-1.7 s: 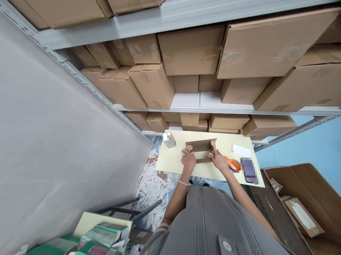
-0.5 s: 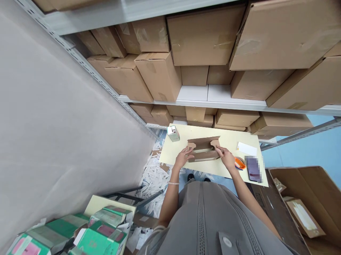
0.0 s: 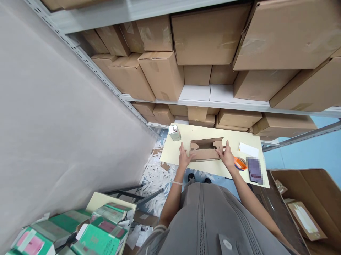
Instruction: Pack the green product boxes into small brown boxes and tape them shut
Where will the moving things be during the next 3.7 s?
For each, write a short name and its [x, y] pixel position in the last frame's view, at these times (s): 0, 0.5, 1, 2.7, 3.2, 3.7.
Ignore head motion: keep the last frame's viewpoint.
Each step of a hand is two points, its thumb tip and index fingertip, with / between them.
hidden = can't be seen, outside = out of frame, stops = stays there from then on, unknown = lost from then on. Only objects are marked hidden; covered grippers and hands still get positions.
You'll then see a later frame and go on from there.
orange and blue tape dispenser: [239, 164] [239, 164] [239, 164] [240, 152] [227, 145] [222, 146]
left hand: [195, 154]/[182, 142] [194, 153]/[187, 142] [195, 151]/[191, 142] [210, 155]/[208, 145] [206, 145]/[214, 149] [211, 148]/[212, 152]
right hand: [218, 149]/[228, 140] [219, 151]/[221, 141] [220, 152]/[221, 144] [237, 157]/[237, 158] [238, 137]/[231, 149] [232, 136]/[227, 148]

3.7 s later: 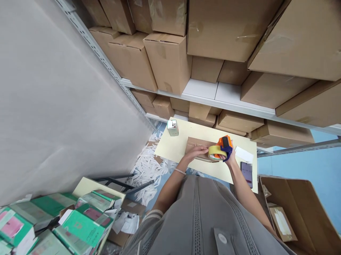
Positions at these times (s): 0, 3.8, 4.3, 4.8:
orange and blue tape dispenser: [221, 149] [241, 155] [247, 154] [255, 154]
left hand: [209, 149]/[209, 152] [210, 148]/[213, 153] [224, 152]/[228, 152] [222, 152]/[219, 156]
right hand: [233, 140]/[225, 151] [234, 144]/[240, 151] unknown

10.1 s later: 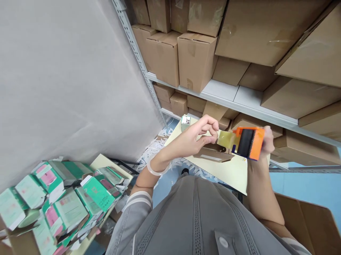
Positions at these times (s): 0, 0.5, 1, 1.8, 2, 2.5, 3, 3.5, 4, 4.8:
orange and blue tape dispenser: [242, 142] [253, 141] [232, 141] [253, 148] [255, 150] [256, 148] [244, 135] [237, 140] stops
left hand: [220, 135]/[218, 131] [220, 130]/[218, 137] [218, 137]/[208, 140] [192, 134]/[186, 137] [194, 135]/[188, 139] [207, 150]/[204, 129] [207, 147]/[212, 133] [205, 145]/[212, 139] [218, 128]/[218, 132] [211, 124]/[212, 128]
right hand: [269, 131]/[261, 142] [258, 127]/[245, 138] [239, 129]/[247, 142] [251, 140]/[259, 148] [255, 140]/[261, 151] [258, 148]/[255, 154] [241, 141]/[242, 143] [231, 144]/[237, 144] stops

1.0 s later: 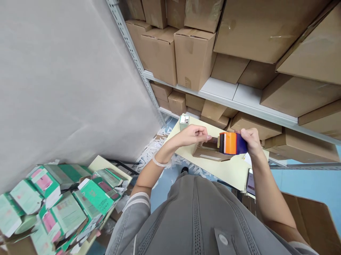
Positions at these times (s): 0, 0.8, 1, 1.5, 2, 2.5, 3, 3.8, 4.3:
orange and blue tape dispenser: [232, 143] [252, 149] [255, 150] [256, 148] [244, 135] [236, 139] stops
left hand: [217, 139]/[207, 142] [191, 136]/[184, 139] [193, 137]/[187, 140] [206, 151]/[203, 129] [206, 147]/[212, 133] [204, 146]/[211, 139] [218, 128]/[217, 132] [210, 124]/[211, 128] [212, 146]/[210, 150]
right hand: [239, 131]/[248, 144] [251, 140]/[259, 148] [255, 140]/[260, 151] [258, 148]/[255, 154] [240, 141]/[241, 142] [231, 144]/[236, 143] stops

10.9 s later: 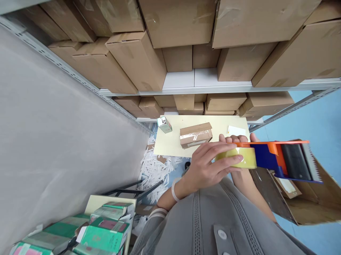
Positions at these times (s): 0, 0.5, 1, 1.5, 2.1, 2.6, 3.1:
orange and blue tape dispenser: [266, 159] [267, 159] [268, 160] [259, 165] [252, 164] [256, 172] [251, 169]
left hand: [242, 170]/[241, 159] [244, 170]/[239, 152] [241, 161]/[236, 146] [236, 150]/[236, 149] [226, 145]/[231, 150] [229, 149]/[231, 152] [227, 147]/[230, 148]

